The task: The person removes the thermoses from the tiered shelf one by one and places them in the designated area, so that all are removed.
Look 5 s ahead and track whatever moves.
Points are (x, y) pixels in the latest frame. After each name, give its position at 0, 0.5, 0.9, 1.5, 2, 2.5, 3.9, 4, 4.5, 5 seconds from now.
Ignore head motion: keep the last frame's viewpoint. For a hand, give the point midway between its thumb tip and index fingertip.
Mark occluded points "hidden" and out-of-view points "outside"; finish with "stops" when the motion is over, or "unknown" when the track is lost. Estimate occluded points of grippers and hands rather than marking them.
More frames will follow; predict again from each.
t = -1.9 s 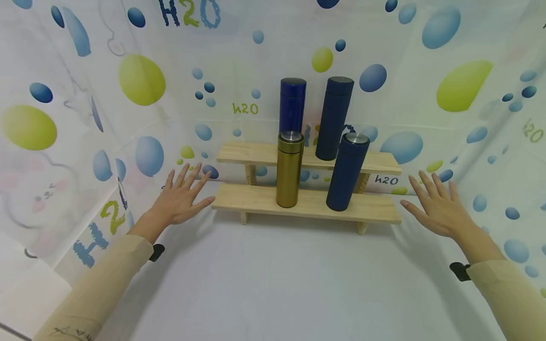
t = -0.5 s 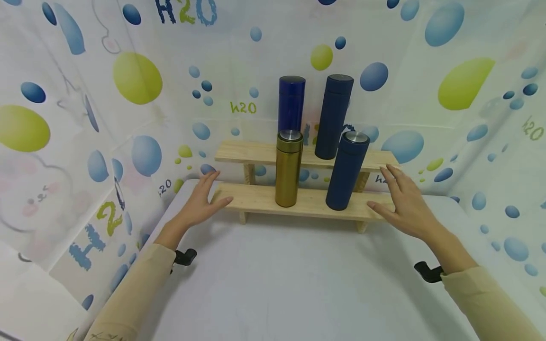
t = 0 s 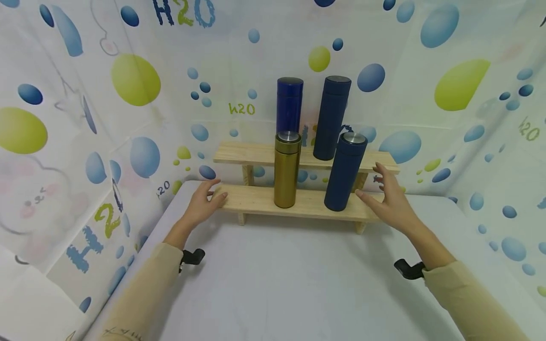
navy thermos with silver top: (345, 172) (345, 172) (345, 172) (345, 171) (345, 171) (355, 173) (417, 168) (420, 169) (421, 173) (423, 182)
right hand: (359, 176) (352, 168) (346, 166) (341, 163) (340, 162) (352, 160) (417, 160) (419, 160) (421, 165) (424, 174)

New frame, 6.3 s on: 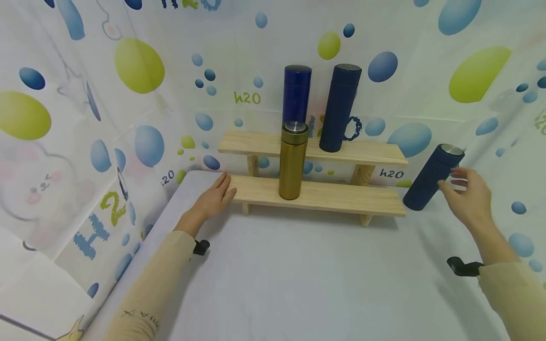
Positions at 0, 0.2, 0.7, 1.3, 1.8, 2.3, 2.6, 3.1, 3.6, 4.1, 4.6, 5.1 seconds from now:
gold thermos: (292, 162) (292, 162) (292, 162) (292, 162) (292, 162) (292, 162) (292, 162) (307, 159) (340, 158) (375, 162) (410, 171) (442, 180)
right hand: (441, 174) (424, 172) (371, 169) (322, 167) (300, 159) (285, 153) (283, 152) (300, 150) (329, 151) (366, 152) (403, 161) (435, 171)

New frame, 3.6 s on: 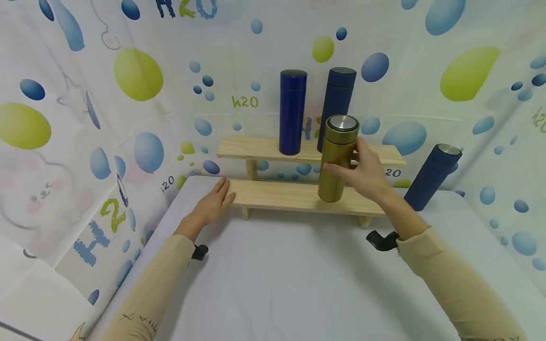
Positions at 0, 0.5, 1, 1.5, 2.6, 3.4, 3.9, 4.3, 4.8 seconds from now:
gold thermos: (337, 160) (372, 163) (405, 169) (439, 175) (469, 188) (460, 182) stops
right hand: (327, 153) (363, 154) (400, 162) (432, 171) (469, 188) (479, 203) (433, 191) (387, 178) (343, 158)

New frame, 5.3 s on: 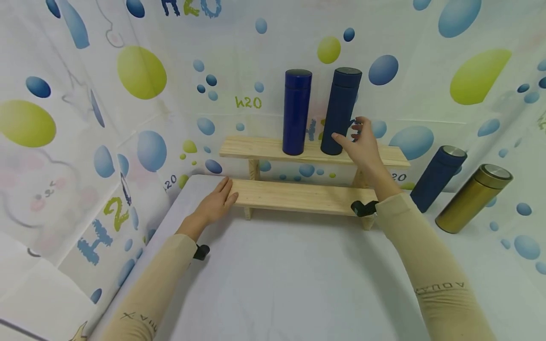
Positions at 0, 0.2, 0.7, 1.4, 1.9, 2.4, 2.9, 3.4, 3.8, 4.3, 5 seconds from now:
matte navy thermos: (340, 112) (341, 111) (341, 112) (375, 112) (423, 126) (453, 162) (451, 182) (443, 195) (440, 196) (435, 195) (434, 193)
right hand: (339, 124) (337, 114) (333, 103) (366, 104) (415, 119) (448, 152) (447, 176) (439, 190) (435, 191) (430, 190) (437, 198)

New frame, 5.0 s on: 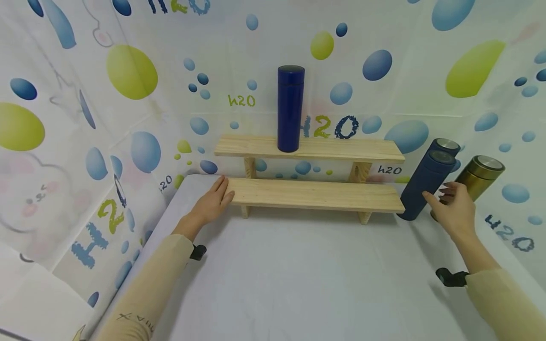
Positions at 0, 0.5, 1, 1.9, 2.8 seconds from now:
right hand: (429, 187) (404, 184) (347, 160) (288, 119) (285, 105)

